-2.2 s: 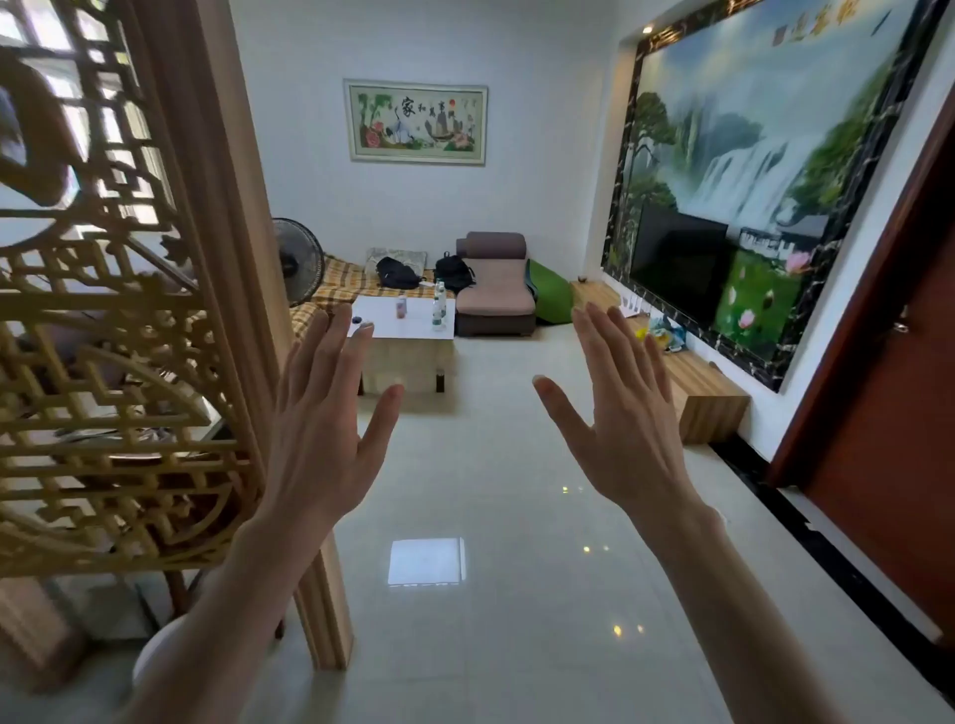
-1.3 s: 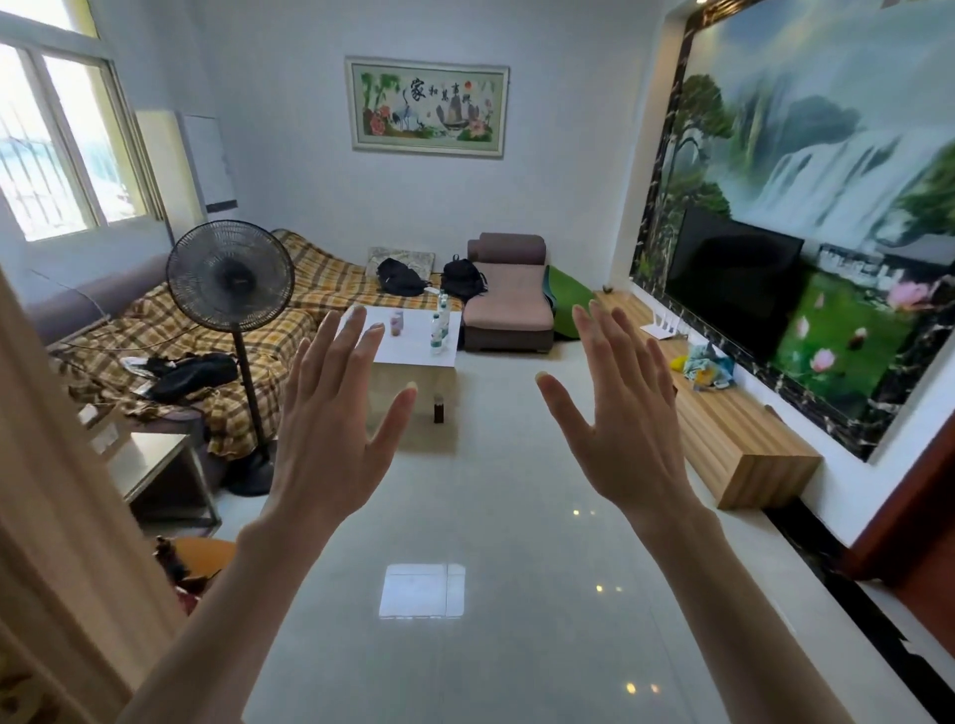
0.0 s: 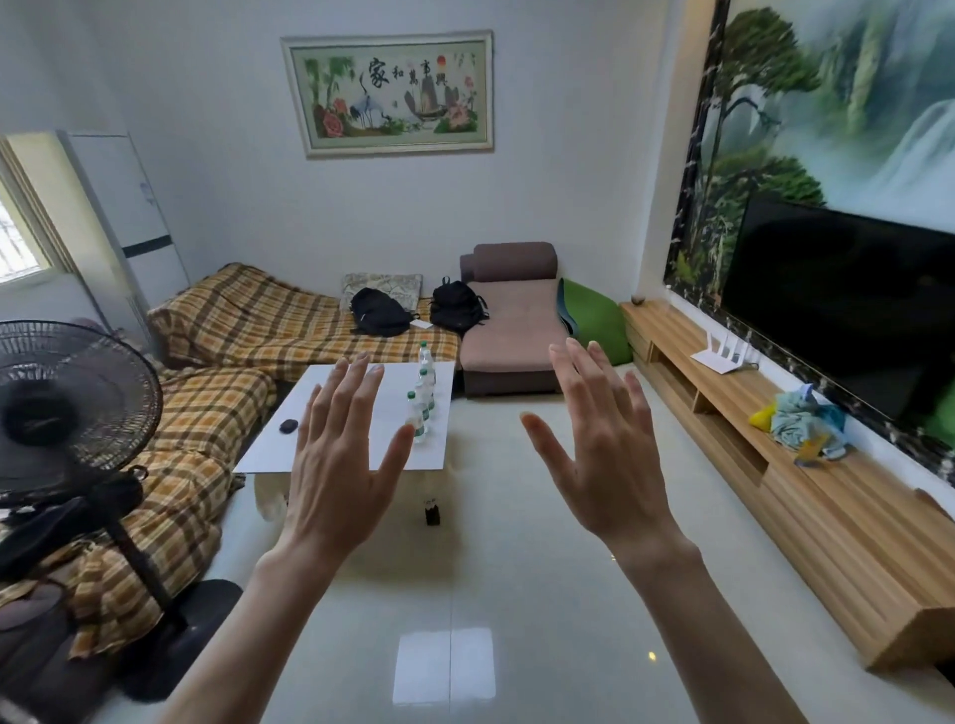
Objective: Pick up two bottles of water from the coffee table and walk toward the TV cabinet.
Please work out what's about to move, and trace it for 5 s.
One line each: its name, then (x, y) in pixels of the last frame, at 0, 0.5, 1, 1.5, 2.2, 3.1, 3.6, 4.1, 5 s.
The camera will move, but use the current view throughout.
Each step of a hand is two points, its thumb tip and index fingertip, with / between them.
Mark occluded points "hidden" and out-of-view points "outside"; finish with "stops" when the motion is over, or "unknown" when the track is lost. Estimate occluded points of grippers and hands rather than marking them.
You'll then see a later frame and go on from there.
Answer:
left hand: (404, 423)/(373, 370) (441, 347)/(420, 315) (441, 294)/(426, 274) (462, 270)/(449, 255) (435, 256)/(419, 249) (393, 272)/(378, 269) (405, 289)/(391, 289) (425, 329)/(414, 332) (426, 345)/(422, 347)
right hand: (530, 411)/(560, 349) (514, 332)/(531, 297) (495, 269)/(507, 246) (499, 255)/(507, 237) (458, 244)/(457, 233) (402, 257)/(393, 248) (406, 279)/(394, 274) (422, 318)/(408, 316) (425, 338)/(423, 332)

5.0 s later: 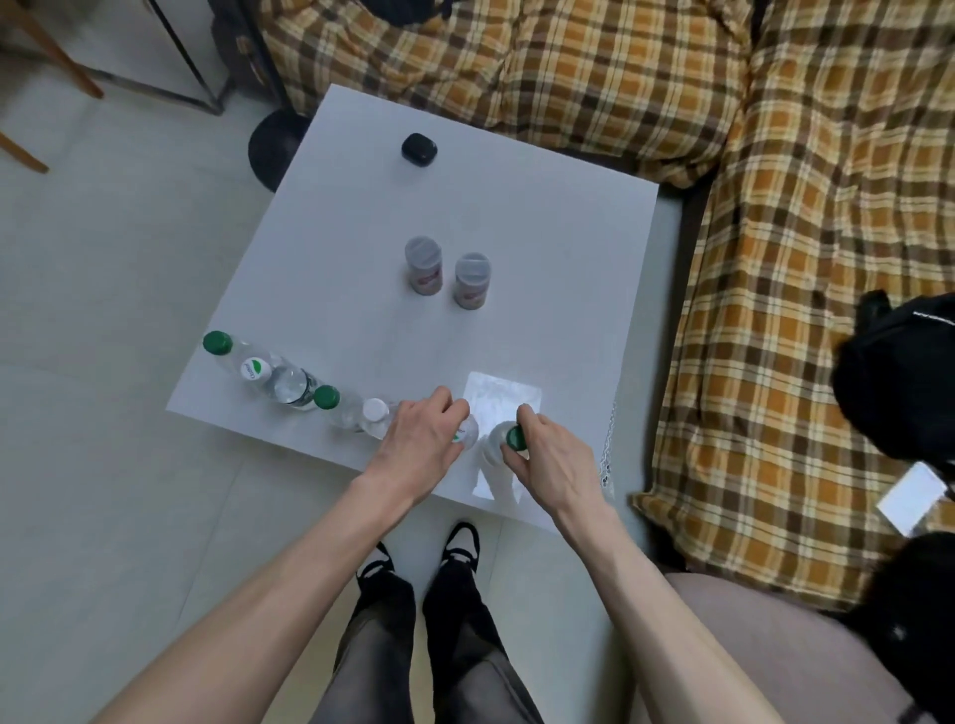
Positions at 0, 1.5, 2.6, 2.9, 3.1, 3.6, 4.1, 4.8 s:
water bottle with white-and-green cap and dark green label: (464, 433) outside hidden hidden hidden hidden outside outside
water bottle with green cap and green-white label: (504, 442) outside hidden hidden hidden hidden hidden outside

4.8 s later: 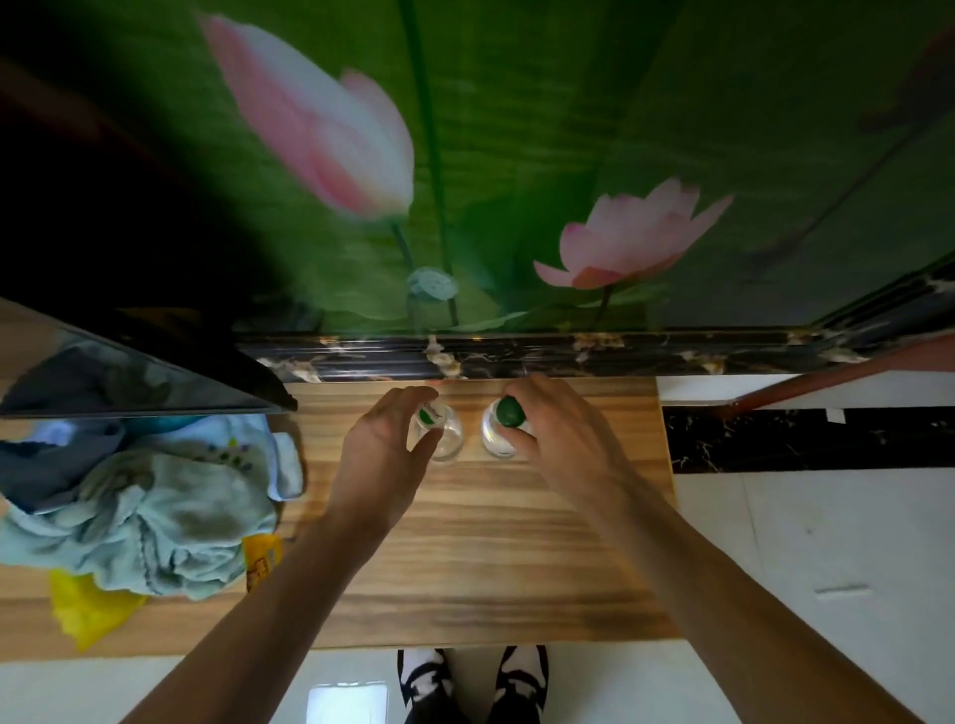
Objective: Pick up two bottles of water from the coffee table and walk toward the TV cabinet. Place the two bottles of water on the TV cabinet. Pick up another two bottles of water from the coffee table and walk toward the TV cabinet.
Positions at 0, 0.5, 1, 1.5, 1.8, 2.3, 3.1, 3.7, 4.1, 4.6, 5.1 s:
water bottle with green cap and green-white label: (503, 425) (479, 419) stops
left hand: (437, 433)/(433, 395) (432, 419)/(426, 383) (434, 420)/(419, 377) (442, 507)/(392, 394) outside unknown
right hand: (498, 424)/(506, 396) (473, 415)/(478, 392) (477, 420)/(487, 371) (490, 455)/(532, 332) unknown

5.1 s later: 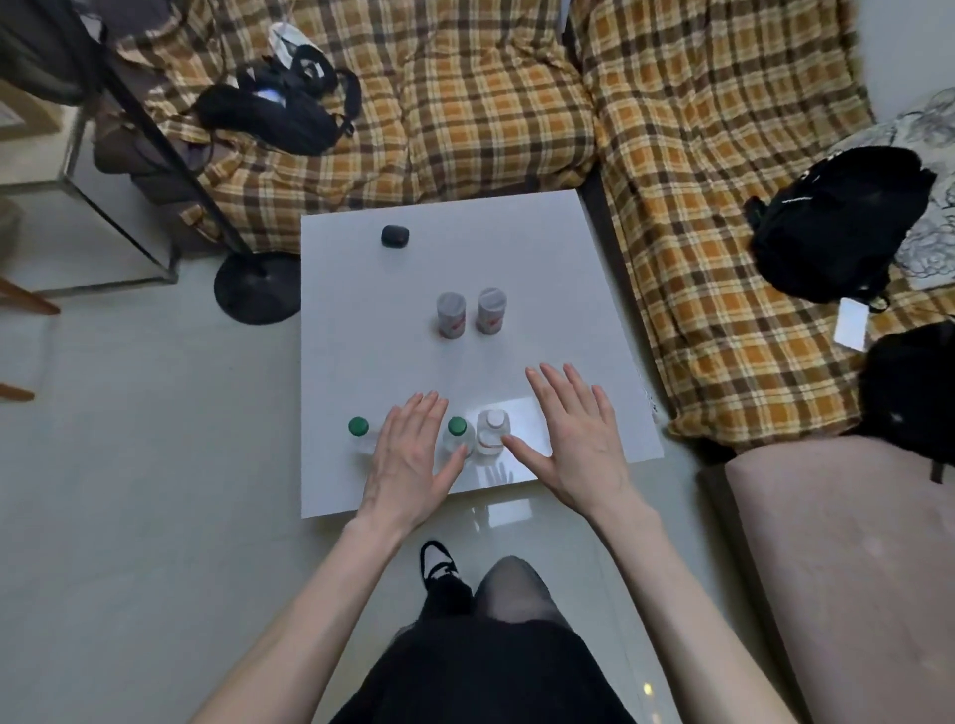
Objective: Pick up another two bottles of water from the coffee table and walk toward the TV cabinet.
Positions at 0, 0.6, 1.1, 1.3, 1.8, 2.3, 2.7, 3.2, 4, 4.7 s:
water bottle with green cap and green-white label: (458, 436) (462, 431) (455, 420) (440, 402) (240, 441) outside outside hidden hidden hidden
water bottle with white cap and red label: (492, 433) (489, 424) (487, 418) (494, 396) (320, 343) outside outside hidden hidden hidden
left hand: (460, 447)/(438, 401) (464, 434)/(460, 404) (455, 417)/(444, 403) (443, 396)/(428, 384) (226, 431)/(187, 422) outside unknown
right hand: (510, 431)/(535, 370) (492, 432)/(498, 407) (488, 404)/(506, 402) (490, 387)/(509, 382) (269, 308)/(316, 293) outside unknown

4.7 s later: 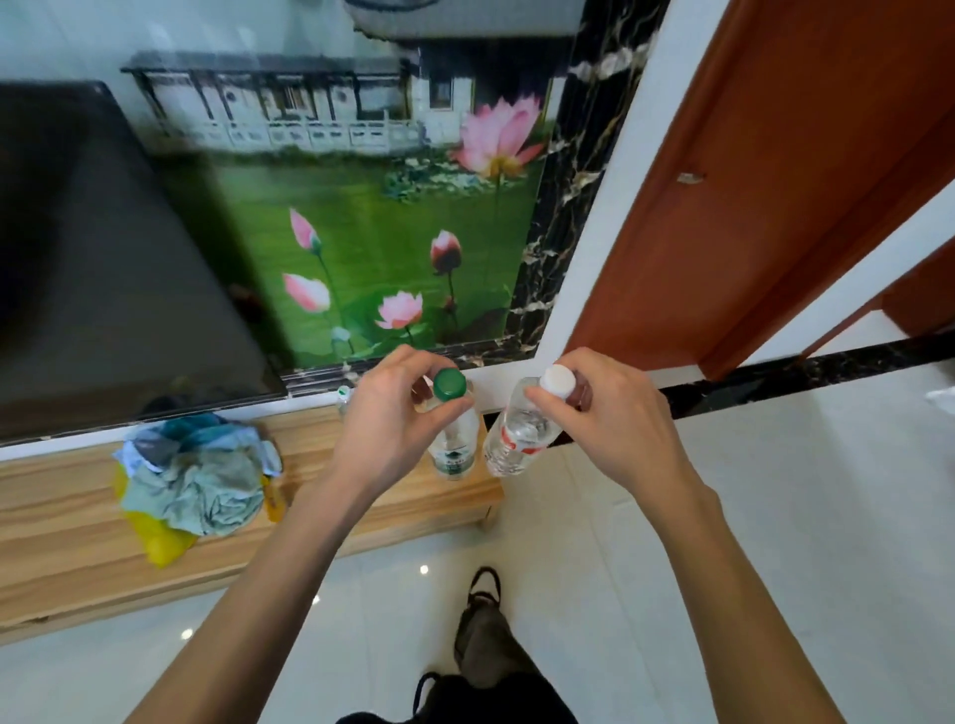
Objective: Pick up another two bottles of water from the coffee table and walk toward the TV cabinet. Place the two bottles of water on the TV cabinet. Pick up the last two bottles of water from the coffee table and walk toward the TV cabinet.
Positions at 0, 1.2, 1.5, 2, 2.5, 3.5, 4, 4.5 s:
water bottle with green cap and green-white label: (454, 427) (408, 377) (403, 381) (399, 391) (398, 393) (394, 372) (394, 372) hidden
water bottle with white cap and red label: (524, 425) (443, 367) (433, 375) (420, 385) (417, 387) (415, 369) (415, 369) hidden
left hand: (470, 399)/(455, 374) (409, 377)/(402, 364) (405, 384)/(398, 372) (401, 391)/(395, 381) (399, 392)/(396, 383) (389, 335)/(370, 312) (312, 277)/(253, 236) outside
right hand: (531, 390)/(559, 391) (438, 367)/(448, 360) (430, 376)/(437, 369) (416, 386)/(421, 377) (413, 384)/(421, 379) (424, 336)/(441, 301) (355, 248)/(365, 169) outside

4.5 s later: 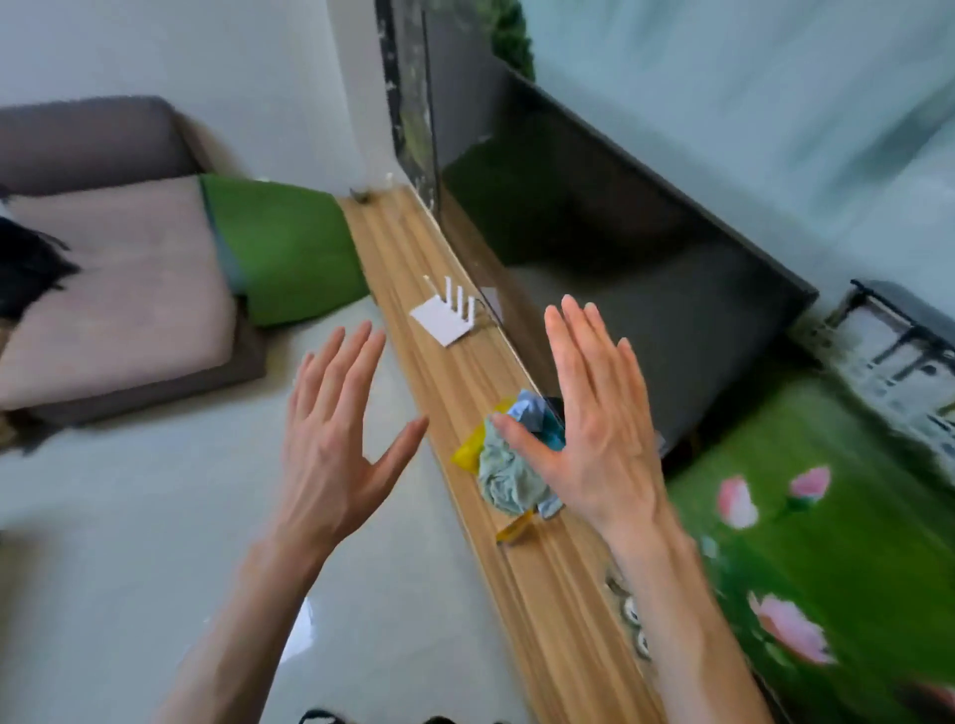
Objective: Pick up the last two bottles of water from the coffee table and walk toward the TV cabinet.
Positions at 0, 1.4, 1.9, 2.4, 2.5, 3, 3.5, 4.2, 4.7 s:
left hand: (416, 411)/(374, 334) outside outside outside outside outside outside outside outside
right hand: (500, 406)/(563, 311) outside outside outside outside outside outside outside outside

